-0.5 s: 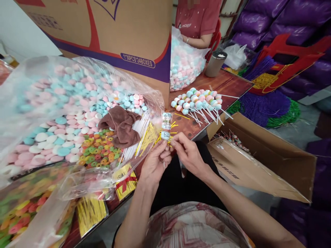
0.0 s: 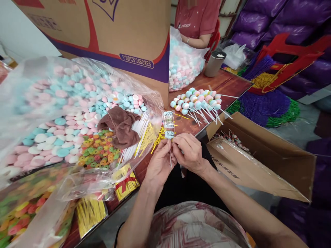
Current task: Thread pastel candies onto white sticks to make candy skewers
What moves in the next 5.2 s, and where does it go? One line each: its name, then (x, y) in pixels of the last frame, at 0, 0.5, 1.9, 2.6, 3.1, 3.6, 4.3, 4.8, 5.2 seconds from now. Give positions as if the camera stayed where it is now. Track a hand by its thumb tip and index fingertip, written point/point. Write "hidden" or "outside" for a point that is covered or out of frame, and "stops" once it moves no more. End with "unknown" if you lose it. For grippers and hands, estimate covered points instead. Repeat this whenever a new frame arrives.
wrapped pastel candy skewer: (169, 126) (161, 152) (249, 130) hidden hidden hidden hidden hidden hidden
clear printed candy wrapper: hidden hidden hidden (158, 120) (161, 124) (169, 130) (168, 133) (163, 130) (157, 129)
left hand: (172, 141)/(168, 143) (159, 128)/(170, 140) (139, 131)/(142, 130) (155, 118)/(155, 118) (163, 122)/(163, 123) (165, 125)/(164, 124) (163, 128)/(161, 131) (153, 125)/(151, 128) (147, 127)/(149, 130)
right hand: (175, 143)/(170, 146) (179, 141)/(180, 146) (212, 134)/(208, 132) (172, 139)/(167, 139) (167, 125)/(169, 128) (175, 128)/(179, 137) (176, 126)/(179, 139) (183, 114)/(186, 127) (195, 110)/(192, 114)

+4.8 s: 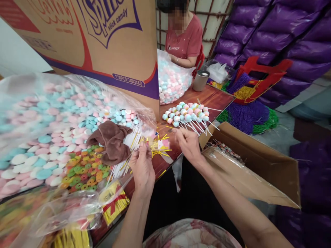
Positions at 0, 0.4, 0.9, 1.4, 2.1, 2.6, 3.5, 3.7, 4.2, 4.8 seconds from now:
pastel candy skewer: hidden (179, 119) (172, 140) (175, 145) (173, 149) (174, 151) (162, 155) (161, 153) (154, 146) (142, 147)
clear printed candy wrapper: (155, 145) (150, 144) (147, 143) (149, 145) (149, 148) (149, 149) (155, 151) (159, 151) (156, 148) (144, 150)
left hand: (145, 141)/(143, 143) (139, 141)/(142, 145) (137, 142)/(140, 146) (138, 141)/(140, 146) (138, 142)/(139, 147) (138, 143)/(137, 146) (148, 143)/(150, 146) (156, 144)/(159, 147) (161, 147)/(161, 149) (157, 158)/(161, 156)
right hand: (174, 129)/(178, 141) (187, 123)/(184, 127) (197, 144)/(194, 147) (201, 146)/(198, 148) (200, 153)/(198, 156) (199, 155)/(197, 160) (181, 166)/(178, 170) (174, 166)/(170, 169) (172, 171)/(175, 182) (159, 169)/(160, 177)

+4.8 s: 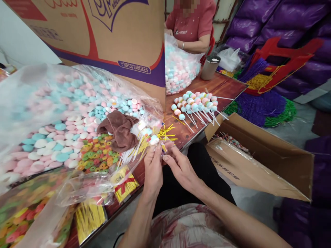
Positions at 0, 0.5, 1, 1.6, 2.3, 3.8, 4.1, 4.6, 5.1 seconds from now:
pastel candy skewer: (148, 134) (133, 141) (138, 137) (143, 130) (156, 127) (171, 129) (166, 129) (178, 156) (204, 135)
clear printed candy wrapper: (150, 136) (132, 140) (138, 137) (143, 129) (156, 127) (171, 128) (166, 128) (178, 157) (204, 135)
gold twist tie: hidden hidden hidden hidden (158, 141) (169, 143) (166, 142) (184, 139) (209, 158)
left hand: (163, 144)/(167, 143) (140, 153)/(144, 152) (143, 148)/(143, 153) (146, 141)/(141, 143) (156, 138)/(154, 144) (170, 143)/(168, 143) (168, 142)/(166, 144) (168, 134)/(178, 144) (209, 148)/(210, 154)
right hand: (165, 155)/(166, 162) (155, 159)/(157, 169) (165, 134)/(165, 136) (167, 130)/(166, 132) (162, 141)/(159, 142) (171, 142)/(172, 145) (175, 145)/(167, 145) (187, 138)/(184, 142) (210, 157)/(207, 158)

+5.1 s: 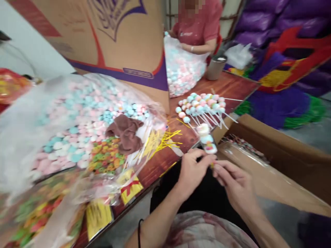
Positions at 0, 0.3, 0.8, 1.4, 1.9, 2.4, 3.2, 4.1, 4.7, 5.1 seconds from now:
pastel candy skewer: (207, 140) (263, 126) hidden hidden hidden hidden hidden hidden hidden hidden
clear printed candy wrapper: (206, 139) (264, 126) hidden hidden hidden hidden hidden hidden hidden hidden
clear printed candy wrapper: hidden hidden hidden hidden (159, 124) (159, 124) (161, 124) (157, 122) (172, 112) (161, 133)
brown cloth: (125, 132) (125, 132) (125, 132) (136, 132) (129, 137) stops
left hand: (212, 154)/(213, 159) (139, 138)/(132, 129) (122, 133)/(125, 143) (134, 132)/(134, 130) (157, 122)/(160, 122) (155, 124)/(156, 125) (157, 122)/(160, 123) (152, 123)/(154, 124) (168, 121)/(171, 130) (174, 133)/(172, 132)
right hand: (212, 163)/(210, 164) (237, 137)/(231, 137) (127, 140)/(131, 140) (168, 131)/(163, 127) (171, 145)/(168, 141) (171, 144)/(169, 141) (172, 135)/(169, 132) (163, 123)/(164, 121) (186, 123)/(183, 128) (181, 137)/(180, 137)

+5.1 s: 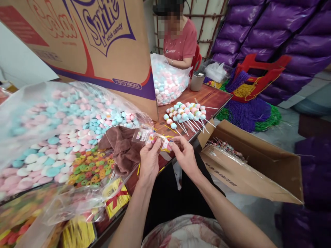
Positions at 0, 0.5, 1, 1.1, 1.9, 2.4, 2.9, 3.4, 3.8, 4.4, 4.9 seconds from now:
pastel candy skewer: (170, 121) (170, 121) (170, 121) (170, 122) (176, 141) (173, 150) (166, 149) (166, 150) (161, 152) (160, 149) (157, 146)
clear printed candy wrapper: (151, 139) (156, 148) (141, 147) (142, 147) (142, 143) (146, 146) (146, 148) (147, 147) (147, 143) (152, 141) (151, 140)
left hand: (163, 139)/(161, 138) (154, 143)/(156, 145) (139, 143)/(138, 147) (139, 142)/(138, 146) (140, 138)/(141, 141) (146, 140)/(145, 142) (146, 141)/(146, 144) (148, 141)/(148, 143) (153, 141)/(156, 143) (156, 142)/(162, 145) (160, 143)/(163, 145)
right hand: (170, 143)/(170, 143) (170, 141)/(175, 153) (176, 131)/(176, 133) (177, 130)/(176, 132) (193, 145)/(189, 147) (190, 150)/(187, 154) (186, 154)/(181, 157) (184, 155)/(180, 158) (177, 161)/(171, 164) (168, 158)/(169, 165) (166, 157)/(162, 161)

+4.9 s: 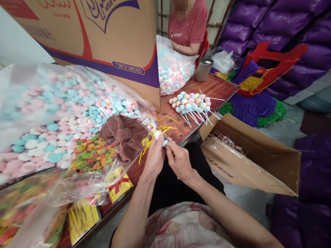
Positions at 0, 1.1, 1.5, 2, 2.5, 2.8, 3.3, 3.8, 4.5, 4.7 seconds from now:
pastel candy skewer: (159, 136) (157, 142) (153, 142) (153, 142) (153, 144) (153, 140) (156, 134) (158, 136) (155, 135) (155, 133)
clear printed candy wrapper: (153, 130) (149, 137) (145, 136) (145, 134) (147, 139) (146, 134) (152, 129) stops
left hand: (162, 133)/(165, 135) (156, 134)/(161, 137) (150, 130)/(154, 134) (153, 132)/(157, 138) (143, 131)/(154, 137) (152, 133)/(159, 139) (157, 139)/(156, 143) (160, 141)/(159, 145) (154, 143)/(157, 148) (154, 142)/(152, 144)
right hand: (168, 147)/(163, 151) (165, 148)/(168, 150) (167, 151)/(166, 154) (166, 152)/(166, 158) (165, 152)/(168, 161) (163, 151)/(161, 157) (165, 147)/(163, 150) (167, 148)/(168, 156) (164, 150)/(163, 156) (165, 149)/(163, 154)

